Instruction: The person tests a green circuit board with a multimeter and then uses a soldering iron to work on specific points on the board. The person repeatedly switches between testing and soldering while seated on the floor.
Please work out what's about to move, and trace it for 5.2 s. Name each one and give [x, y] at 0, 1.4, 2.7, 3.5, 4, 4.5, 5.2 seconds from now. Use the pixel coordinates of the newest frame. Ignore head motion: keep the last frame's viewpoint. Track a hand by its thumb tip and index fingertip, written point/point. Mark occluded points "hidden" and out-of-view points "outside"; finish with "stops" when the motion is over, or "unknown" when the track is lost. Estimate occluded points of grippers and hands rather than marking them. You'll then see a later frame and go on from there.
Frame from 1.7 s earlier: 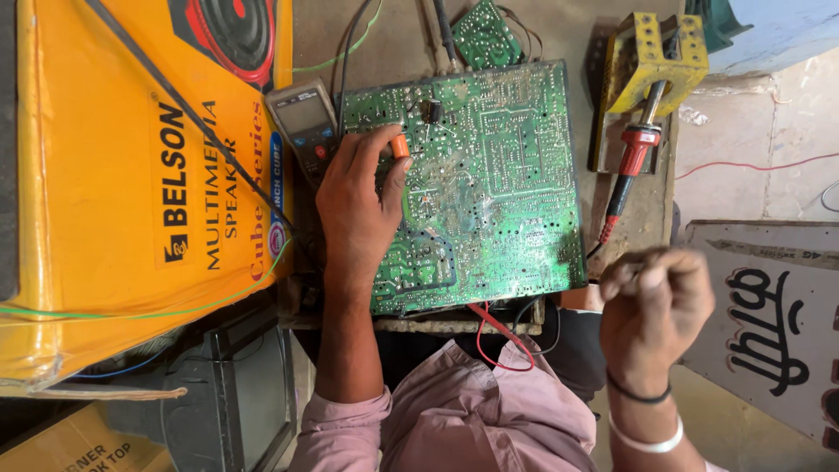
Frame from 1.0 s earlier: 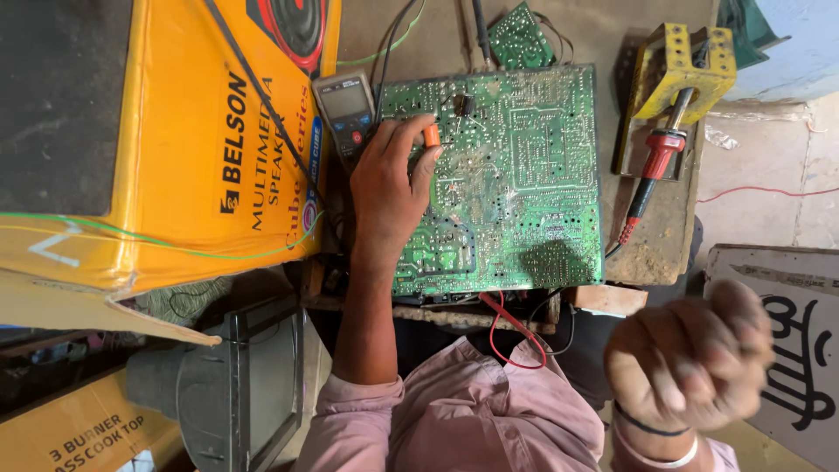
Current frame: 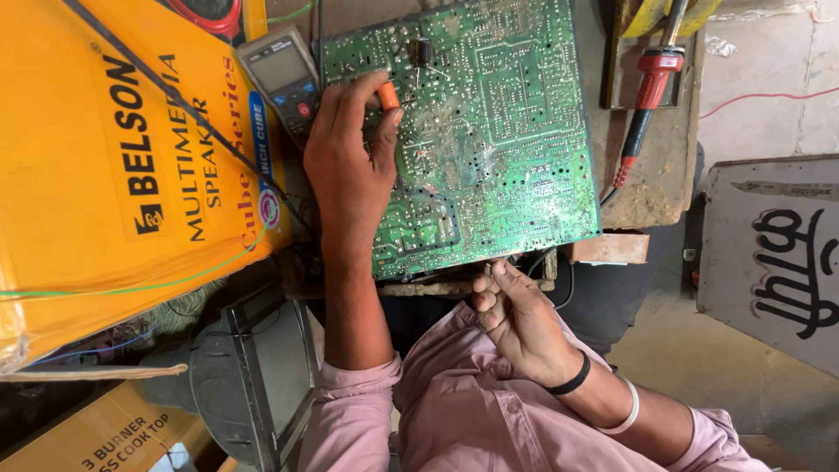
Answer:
right hand: [501, 266]/[492, 272] [556, 250]/[540, 248] [581, 450]/[563, 439] [546, 436]/[539, 427] [552, 434]/[534, 426] [540, 428]/[530, 420] [522, 432]/[516, 428]

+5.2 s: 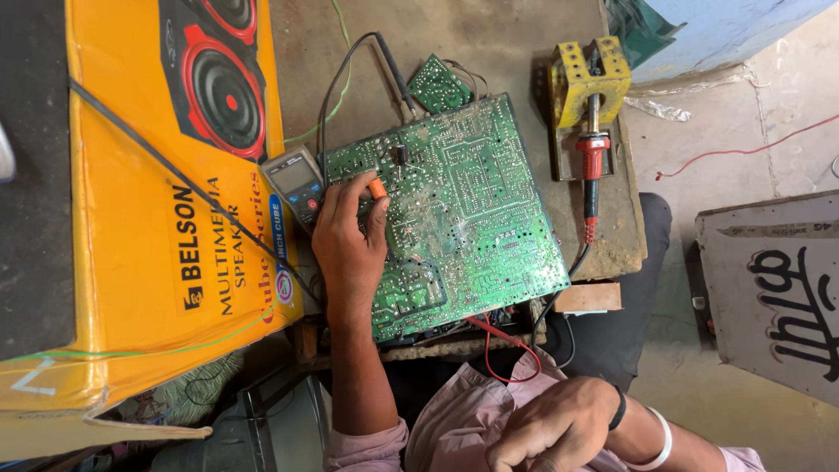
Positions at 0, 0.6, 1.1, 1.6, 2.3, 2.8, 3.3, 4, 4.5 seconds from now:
right hand: outside [500, 462]/[500, 471] [459, 373]/[460, 383] [479, 220]/[483, 214] [465, 221]/[470, 215] [474, 221]/[476, 212] [469, 232]/[473, 222] [461, 234]/[473, 228] [463, 233]/[466, 223]

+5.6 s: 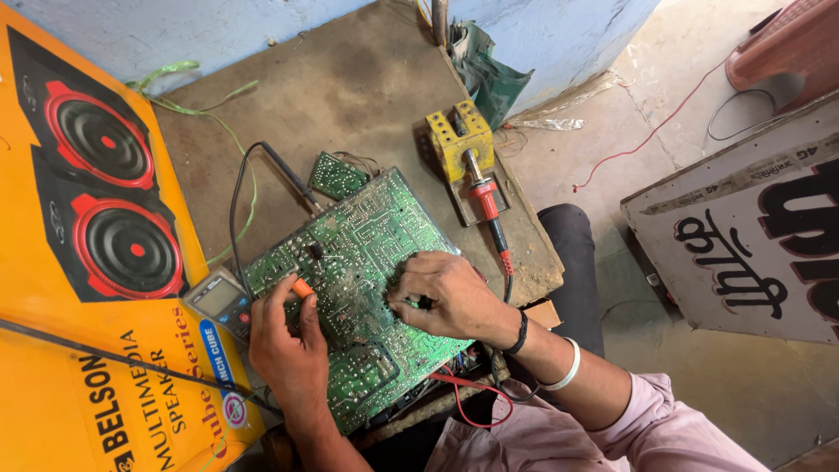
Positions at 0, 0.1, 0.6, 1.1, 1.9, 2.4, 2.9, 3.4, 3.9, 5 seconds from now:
right hand: [397, 311]/[399, 302] [397, 312]/[398, 302] [397, 308]/[397, 300] [393, 307]/[400, 297] [394, 306]/[397, 296] [490, 258]/[495, 253] [554, 237]/[563, 224] [554, 270]/[547, 259] [554, 249]/[554, 236] [546, 244]/[541, 231]

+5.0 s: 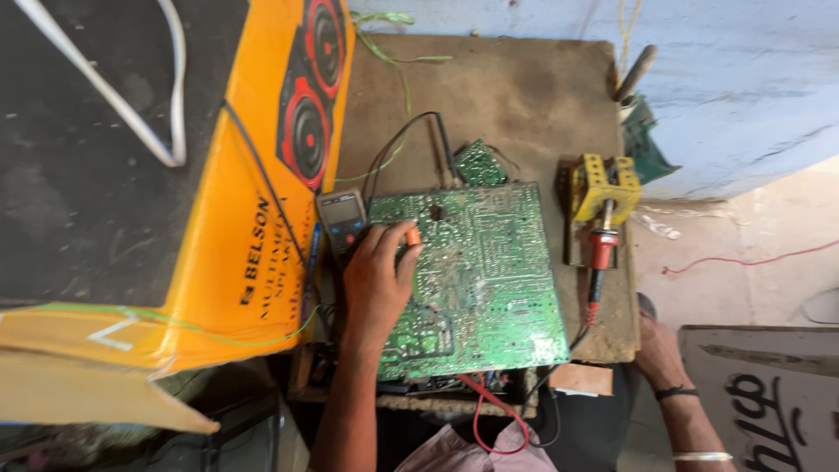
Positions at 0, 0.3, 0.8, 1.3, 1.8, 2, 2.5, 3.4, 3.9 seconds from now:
right hand: [613, 327]/[612, 312] [615, 341]/[616, 334] [668, 332]/[669, 326] [581, 292]/[579, 280] [514, 281]/[513, 267] [513, 282]/[513, 270] [510, 283]/[508, 271] [504, 286]/[500, 273] [504, 288]/[500, 274]

